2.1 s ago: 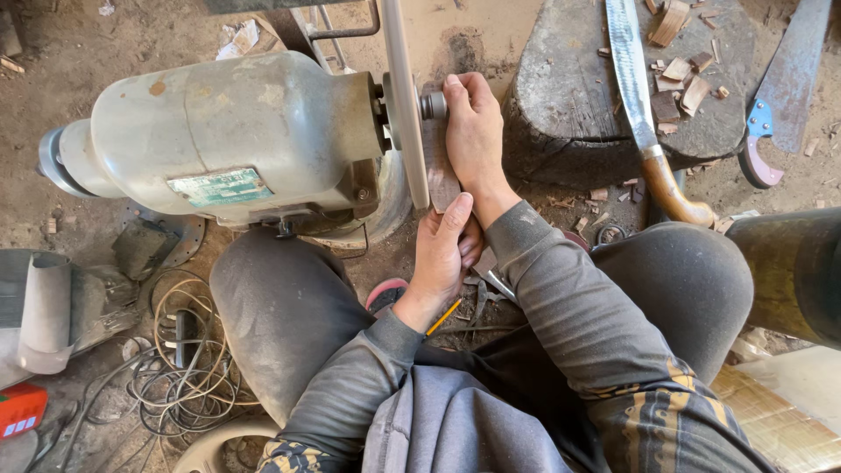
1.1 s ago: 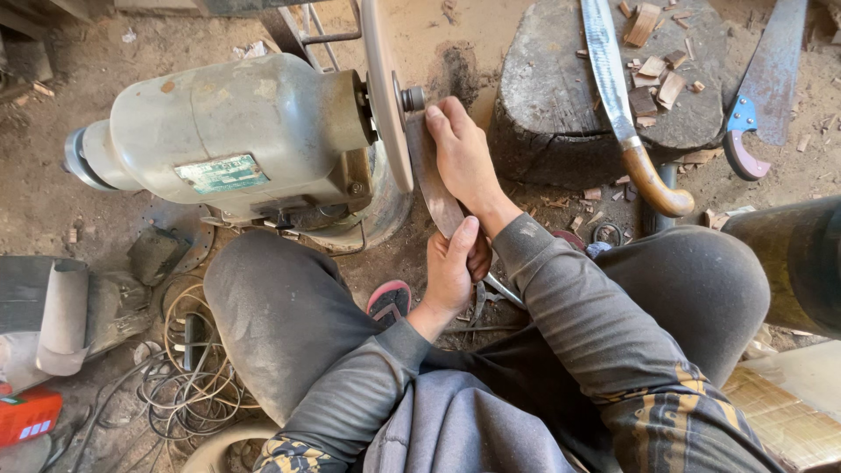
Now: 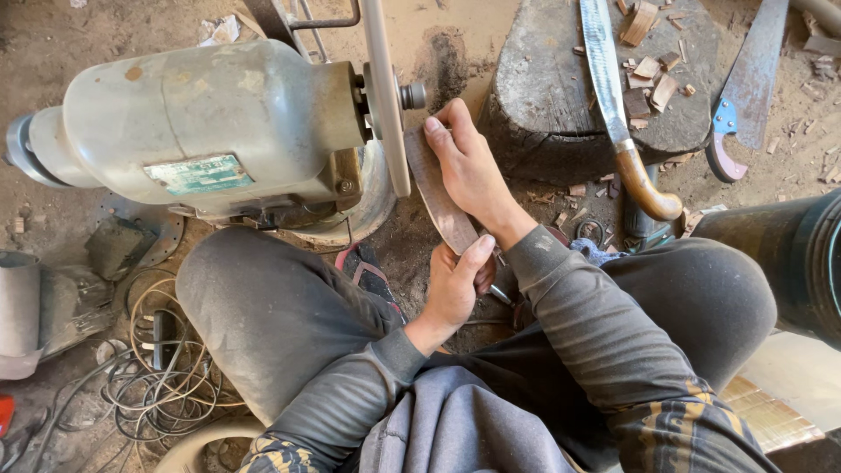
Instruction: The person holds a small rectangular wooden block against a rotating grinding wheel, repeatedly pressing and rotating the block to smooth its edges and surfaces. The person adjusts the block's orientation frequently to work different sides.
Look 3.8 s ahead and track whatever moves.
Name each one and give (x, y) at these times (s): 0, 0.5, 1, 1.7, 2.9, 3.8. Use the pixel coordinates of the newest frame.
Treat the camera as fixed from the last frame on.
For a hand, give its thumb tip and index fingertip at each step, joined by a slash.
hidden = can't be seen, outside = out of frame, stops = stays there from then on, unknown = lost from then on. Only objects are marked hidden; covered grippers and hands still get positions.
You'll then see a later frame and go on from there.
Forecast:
small wooden block: (438, 194) (426, 181) (427, 163) (420, 148) (421, 136) (464, 221)
left hand: (483, 242)/(480, 271) (460, 233)/(453, 263) (453, 212)/(446, 247) (443, 195)/(444, 228) (443, 196)/(456, 225) (493, 288)/(484, 282)
right hand: (431, 122)/(433, 130) (435, 106)/(438, 117) (439, 88)/(433, 104) (436, 78)/(433, 94) (435, 69)/(429, 87) (484, 159)/(455, 153)

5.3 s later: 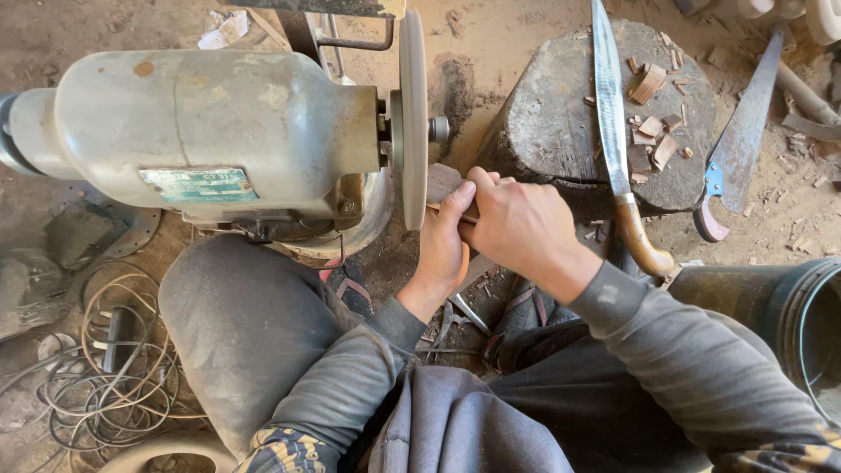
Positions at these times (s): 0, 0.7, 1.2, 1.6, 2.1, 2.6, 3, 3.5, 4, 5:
small wooden block: (460, 197) (459, 196) (456, 195) (459, 210) (455, 197) (454, 190) (458, 190) (446, 197) (447, 190) (494, 205)
left hand: (466, 187)/(474, 176) (462, 186)/(464, 171) (459, 190)/(463, 173) (461, 194)/(492, 195) (461, 186)/(487, 189) (466, 188)/(487, 171) (475, 190)/(489, 165) (453, 194)/(477, 187) (457, 190)/(471, 172) (488, 204)/(472, 172)
right hand: (459, 213)/(483, 192) (455, 213)/(481, 189) (454, 213)/(484, 195) (462, 241)/(477, 207) (458, 224)/(473, 200) (462, 219)/(465, 174) (469, 222)/(469, 172) (452, 218)/(467, 202) (459, 209)/(468, 189) (511, 199)/(490, 188)

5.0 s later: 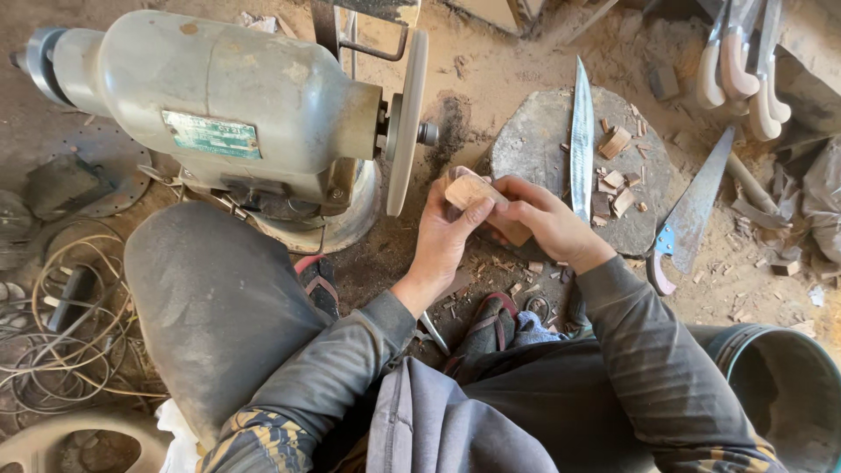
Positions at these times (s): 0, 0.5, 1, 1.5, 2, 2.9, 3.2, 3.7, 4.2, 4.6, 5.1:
small wooden block: (488, 209) (462, 189) (454, 182) stops
left hand: (483, 204)/(472, 177) (469, 177)/(478, 164) (452, 170)/(466, 185) (452, 174)/(465, 184) (457, 171)/(469, 184) (455, 178)/(464, 176) (458, 173)/(468, 187) (460, 175)/(469, 181) (459, 175)/(465, 182) (455, 181)/(467, 181) (460, 177)/(466, 183)
right hand: (502, 206)/(484, 197) (478, 163)/(475, 168) (468, 161)/(472, 169) (470, 166)/(477, 200) (471, 162)/(481, 187) (471, 174)/(477, 202) (473, 166)/(481, 191) (468, 160)/(477, 180) (470, 167)/(480, 189) (471, 175)/(478, 200) (470, 164)/(479, 184)

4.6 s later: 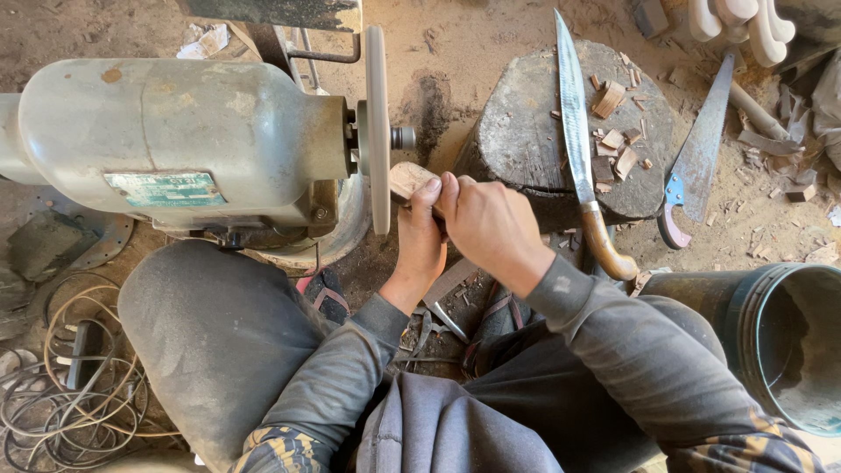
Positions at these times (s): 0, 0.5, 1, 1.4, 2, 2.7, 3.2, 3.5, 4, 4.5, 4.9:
small wooden block: (430, 192) (432, 190) (472, 197) (490, 216) (497, 235) (412, 207) (409, 185) (407, 192) (406, 216) (404, 204) (401, 180)
left hand: (431, 187)/(445, 183) (435, 182)/(443, 186) (477, 223)/(466, 190) (466, 227)/(474, 210) (493, 289)/(498, 286) (430, 247)/(432, 275) (425, 229)/(425, 256) (423, 239)/(425, 268) (427, 266)/(428, 296) (425, 250)/(427, 277) (418, 222)/(424, 247)
right hand: (444, 181)/(457, 204) (441, 169)/(455, 186) (487, 175)/(486, 188) (521, 187)/(524, 196) (521, 192)/(513, 167) (414, 157)/(412, 155) (417, 135)/(413, 136) (421, 142)/(412, 146) (415, 162)/(407, 167) (413, 150)/(410, 157) (415, 123)/(412, 132)

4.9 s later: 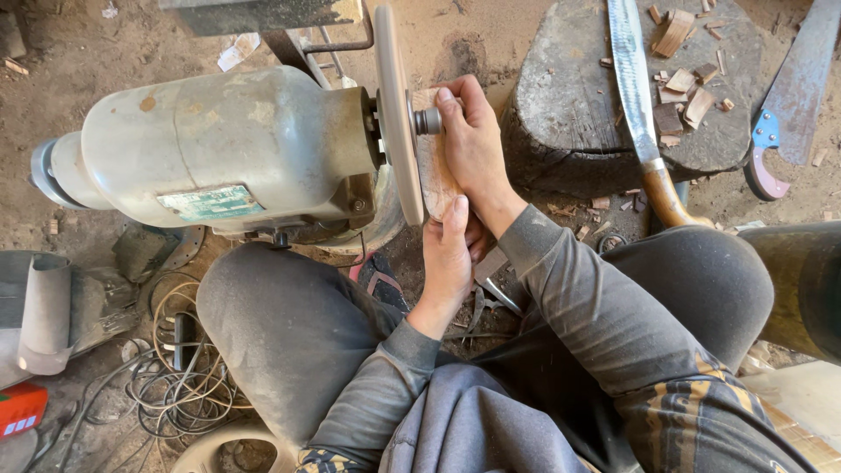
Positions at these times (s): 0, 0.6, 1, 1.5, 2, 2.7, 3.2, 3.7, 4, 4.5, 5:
small wooden block: (434, 156) (436, 180) (451, 232) (492, 203) (463, 180) (448, 172) (448, 173) (439, 172) (438, 173) (438, 174) (455, 189)
left hand: (456, 200)/(465, 225) (460, 221)/(468, 247) (488, 268)/(494, 300) (445, 236)/(489, 279) (457, 232)/(458, 230) (440, 224)/(446, 222) (439, 221)/(445, 228) (430, 219)/(436, 228) (427, 221)/(432, 225) (426, 219)/(433, 227) (445, 235)/(439, 227)
right hand: (442, 91)/(440, 101) (438, 115)/(433, 119) (447, 174)/(436, 168) (509, 165)/(506, 131) (488, 143)/(481, 116) (482, 110)/(463, 136) (481, 108)/(461, 137) (470, 107)/(445, 127) (467, 104)/(453, 131) (466, 106)/(454, 135) (505, 144)/(469, 152)

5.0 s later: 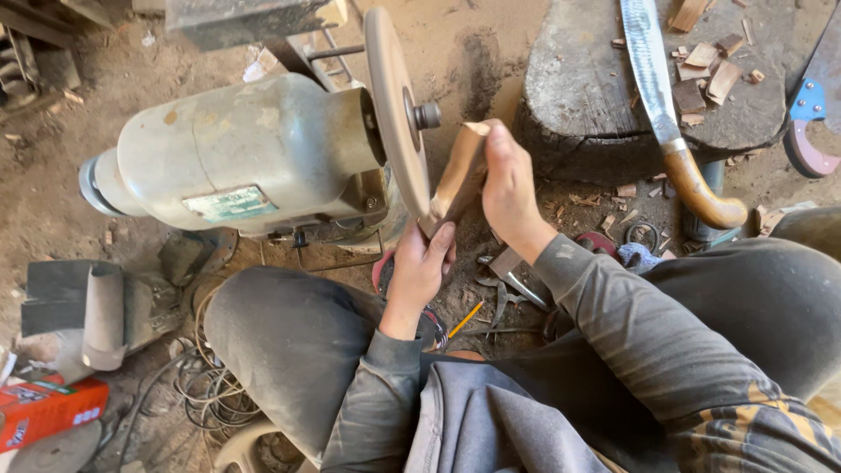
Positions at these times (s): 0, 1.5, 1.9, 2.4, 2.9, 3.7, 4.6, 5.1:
small wooden block: (457, 177) (449, 155) (445, 162) (444, 184) (464, 172) (449, 170) (451, 192) (468, 238)
left hand: (450, 224)/(447, 218) (440, 203)/(440, 212) (440, 209)/(445, 211) (448, 226)/(453, 228) (468, 222)/(451, 212) (456, 217)/(460, 220) (457, 237)/(463, 241) (482, 278)/(467, 277)
right hand: (501, 128)/(468, 139) (474, 98)/(463, 122) (460, 95)/(459, 123) (453, 116)/(457, 143) (492, 109)/(471, 105) (461, 97)/(459, 109) (454, 121)/(464, 130) (481, 184)/(466, 174)

